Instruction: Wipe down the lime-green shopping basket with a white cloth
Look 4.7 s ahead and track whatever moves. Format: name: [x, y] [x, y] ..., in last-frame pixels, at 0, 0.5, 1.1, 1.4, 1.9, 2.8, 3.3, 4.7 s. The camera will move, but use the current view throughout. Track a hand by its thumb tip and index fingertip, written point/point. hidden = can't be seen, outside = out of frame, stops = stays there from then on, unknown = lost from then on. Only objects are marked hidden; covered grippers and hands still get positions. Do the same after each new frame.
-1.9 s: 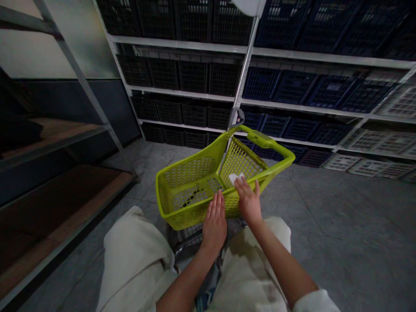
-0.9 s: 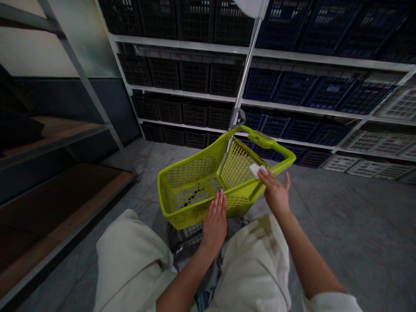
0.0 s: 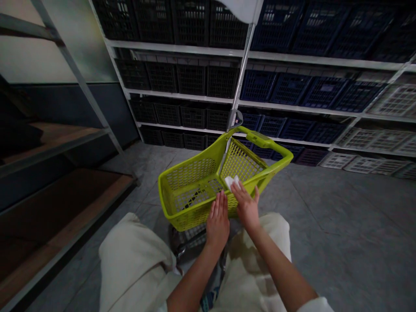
white cloth: [232, 182] [245, 175] [244, 176] [242, 177] [228, 185] [245, 175] [257, 169] [228, 185]
right hand: [246, 201]/[232, 184] [253, 195]/[241, 180] [251, 195]/[242, 179] [254, 193]/[241, 180] [243, 199]/[230, 188] [254, 192]/[245, 178] [263, 187]/[253, 172] [237, 203]/[224, 189]

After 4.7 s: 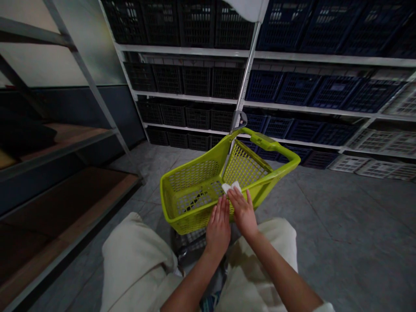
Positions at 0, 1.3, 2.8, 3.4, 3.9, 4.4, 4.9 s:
lime-green shopping basket cart: [219, 182] [218, 183] [219, 183] [217, 183] [218, 183] [216, 181] [217, 174]
white cloth: [231, 187] [228, 188] [260, 173] [260, 173] [259, 175] [239, 182] [257, 163]
left hand: [225, 218]/[228, 200] [223, 218]/[226, 200] [225, 219]/[228, 201] [225, 219]/[227, 201] [224, 219]/[227, 201] [221, 215]/[223, 198] [215, 198]/[217, 182]
right hand: [239, 206]/[227, 191] [240, 208]/[226, 193] [270, 191]/[259, 175] [269, 189]/[258, 175] [269, 188]/[257, 176] [247, 196]/[235, 186] [265, 177]/[255, 165]

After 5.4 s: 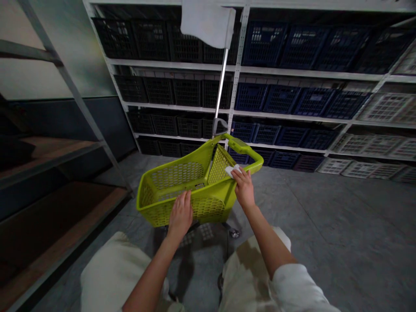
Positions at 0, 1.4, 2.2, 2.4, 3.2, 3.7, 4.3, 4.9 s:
lime-green shopping basket cart: [195, 183] [162, 208] [163, 201] stops
white cloth: [232, 171] [212, 178] [216, 174] [230, 164] [231, 163] [232, 164] [213, 177] [234, 164]
left hand: [189, 205]/[190, 191] [224, 215]/[213, 190] [213, 209]/[211, 188] stops
right hand: [239, 183]/[229, 172] [229, 191]/[215, 180] [230, 188]/[216, 177] [235, 183]/[223, 172] [236, 183]/[222, 171] [234, 183]/[223, 170] [229, 189]/[213, 180] [238, 184]/[227, 170]

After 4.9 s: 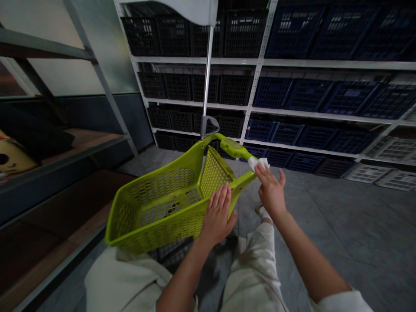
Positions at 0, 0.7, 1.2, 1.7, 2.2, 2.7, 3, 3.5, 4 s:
white cloth: [258, 164] [255, 164] [258, 164] [244, 170] [236, 175] [234, 177] [260, 163] [256, 164] [243, 170]
right hand: [262, 186]/[250, 169] [259, 186]/[246, 171] [260, 186]/[248, 170] [253, 189]/[240, 174] [249, 194]/[235, 179] [247, 196]/[231, 180] [262, 186]/[251, 167] [259, 187]/[248, 169] [253, 189]/[240, 174]

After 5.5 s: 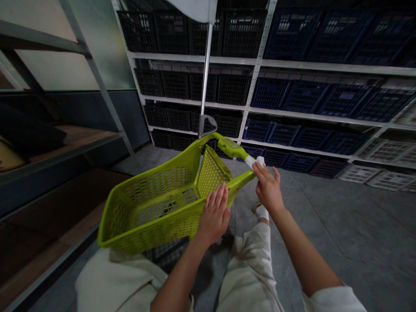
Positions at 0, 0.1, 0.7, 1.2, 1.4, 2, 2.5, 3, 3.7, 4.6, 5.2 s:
white cloth: [254, 161] [253, 163] [230, 177] [254, 163] [238, 173] [251, 167] [254, 165] [231, 180] [244, 170] [260, 165] [259, 164]
right hand: [260, 182]/[250, 165] [257, 184]/[247, 168] [236, 195]/[224, 183] [255, 177]/[246, 165] [239, 189]/[231, 176] [251, 184]/[241, 171] [258, 179]/[246, 168] [238, 196]/[225, 184] [252, 187]/[238, 175] [263, 182]/[250, 166] [262, 180]/[251, 166]

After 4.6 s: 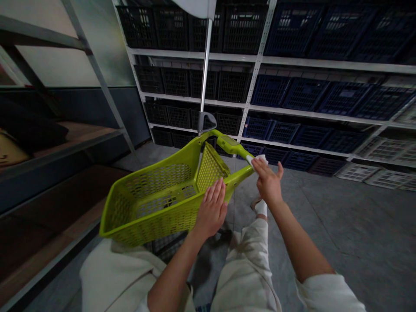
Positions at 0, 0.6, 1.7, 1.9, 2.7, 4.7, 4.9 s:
lime-green shopping basket cart: [181, 189] [182, 188] [185, 189] [186, 189] [186, 188] [211, 170] [216, 171]
white cloth: [257, 160] [256, 160] [248, 164] [240, 168] [234, 173] [182, 178] [219, 173]
right hand: [259, 177]/[247, 162] [258, 175]/[248, 161] [252, 181]/[241, 167] [250, 182]/[237, 171] [244, 187]/[231, 174] [189, 199]/[174, 189] [231, 196]/[215, 178]

